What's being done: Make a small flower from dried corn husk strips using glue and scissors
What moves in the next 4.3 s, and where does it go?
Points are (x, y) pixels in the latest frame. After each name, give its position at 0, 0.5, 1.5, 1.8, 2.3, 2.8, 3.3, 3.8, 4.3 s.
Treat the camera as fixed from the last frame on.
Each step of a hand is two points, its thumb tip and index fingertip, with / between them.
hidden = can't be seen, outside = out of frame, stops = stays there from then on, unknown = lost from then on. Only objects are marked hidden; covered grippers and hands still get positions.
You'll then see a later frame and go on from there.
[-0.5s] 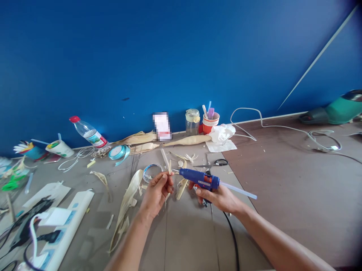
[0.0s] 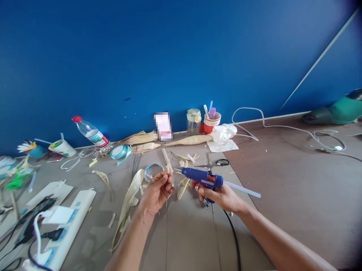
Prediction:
blue hot glue gun: (206, 181) (207, 181) (212, 174) (218, 162) (214, 166) (216, 174) (201, 186) (196, 184) (197, 184)
right hand: (198, 189)/(193, 186) (199, 189)/(194, 187) (203, 182)/(198, 181) (209, 166)/(207, 167) (207, 174)/(208, 174) (219, 183)/(217, 178) (194, 195)/(190, 195) (190, 194)/(191, 195) (191, 193)/(193, 194)

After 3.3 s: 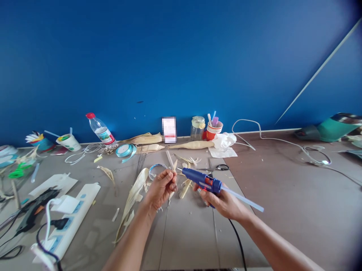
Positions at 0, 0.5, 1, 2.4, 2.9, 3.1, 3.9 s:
right hand: (200, 190)/(196, 190) (196, 190)/(195, 192) (196, 189)/(197, 192) (197, 190)/(203, 193) stops

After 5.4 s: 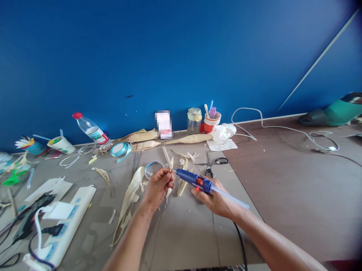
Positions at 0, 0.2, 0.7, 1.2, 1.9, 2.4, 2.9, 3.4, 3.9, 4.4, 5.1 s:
blue hot glue gun: (198, 181) (198, 181) (201, 181) (213, 165) (213, 177) (218, 177) stops
corn husk flower on wire stem: (172, 165) (171, 165) (172, 165) (173, 165) (174, 167) (178, 171) (181, 174) (181, 173) (180, 172) (178, 171) (175, 168)
left hand: (171, 173)/(173, 174) (170, 173)/(172, 172) (171, 172)/(173, 172) (171, 173)/(174, 173) (172, 174)/(175, 174) (175, 176)/(178, 177) (179, 179)/(181, 182) (179, 180)/(181, 184) (179, 178)/(181, 183) (177, 177)/(180, 179) (174, 175)/(174, 173)
right hand: (194, 189)/(202, 192) (194, 188)/(202, 192) (195, 188)/(197, 190) (208, 170)/(211, 174) (220, 184)/(218, 177) (190, 174)/(184, 173) (182, 175)/(182, 178) (181, 175)/(183, 177) (181, 173)/(181, 178) (182, 174)/(177, 173) (182, 180)/(174, 172)

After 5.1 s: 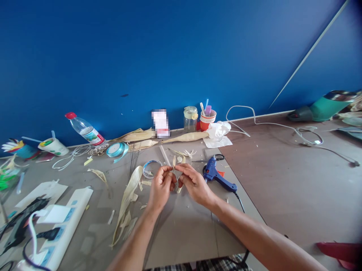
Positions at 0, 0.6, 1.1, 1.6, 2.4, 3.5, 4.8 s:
corn husk flower on wire stem: (174, 166) (176, 168) (176, 169) (176, 169) (175, 167) (155, 159) (132, 155)
left hand: (173, 172)/(173, 170) (175, 173)/(175, 173) (175, 173)/(175, 176) (175, 174)/(176, 178) (174, 173)/(176, 175) (157, 166)/(157, 168) (137, 161)/(136, 161)
right hand: (180, 177)/(172, 170) (181, 170)/(177, 169) (181, 172)/(177, 172) (180, 174)/(175, 174) (184, 170)/(178, 167) (194, 161)/(187, 159) (150, 173)/(152, 172)

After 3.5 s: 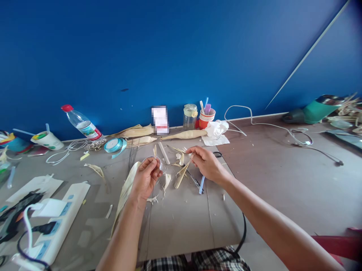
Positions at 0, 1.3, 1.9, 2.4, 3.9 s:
corn husk flower on wire stem: (155, 154) (132, 150) (148, 152) (170, 157) (176, 161)
small corn husk petal: hidden hidden (159, 165) (178, 165) (182, 167)
left hand: (158, 160)/(157, 162) (137, 156)/(136, 156) (151, 158)/(150, 158) (172, 166)/(172, 163) (180, 170)/(177, 167)
right hand: (193, 157)/(187, 155) (149, 169)/(150, 168) (162, 159)/(162, 162) (175, 167)/(172, 162) (186, 163)/(186, 169)

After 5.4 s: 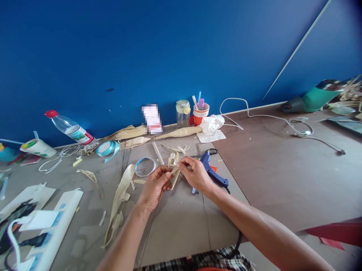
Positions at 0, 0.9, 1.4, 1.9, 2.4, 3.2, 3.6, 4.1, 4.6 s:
corn husk flower on wire stem: (170, 163) (169, 165) (165, 161) (169, 164) (172, 166) (175, 168) stops
small corn husk petal: (176, 169) (173, 171) (177, 160) stops
left hand: (172, 173)/(171, 171) (174, 175)/(171, 172) (168, 171)/(168, 170) (168, 171)/(171, 172) (171, 173)/(173, 174) (175, 176)/(174, 178) (175, 175)/(174, 174) stops
right hand: (180, 164)/(179, 169) (176, 174)/(174, 177) (180, 165)/(177, 166) (180, 160)/(179, 163) (179, 161)/(179, 161) (178, 164)/(178, 165) stops

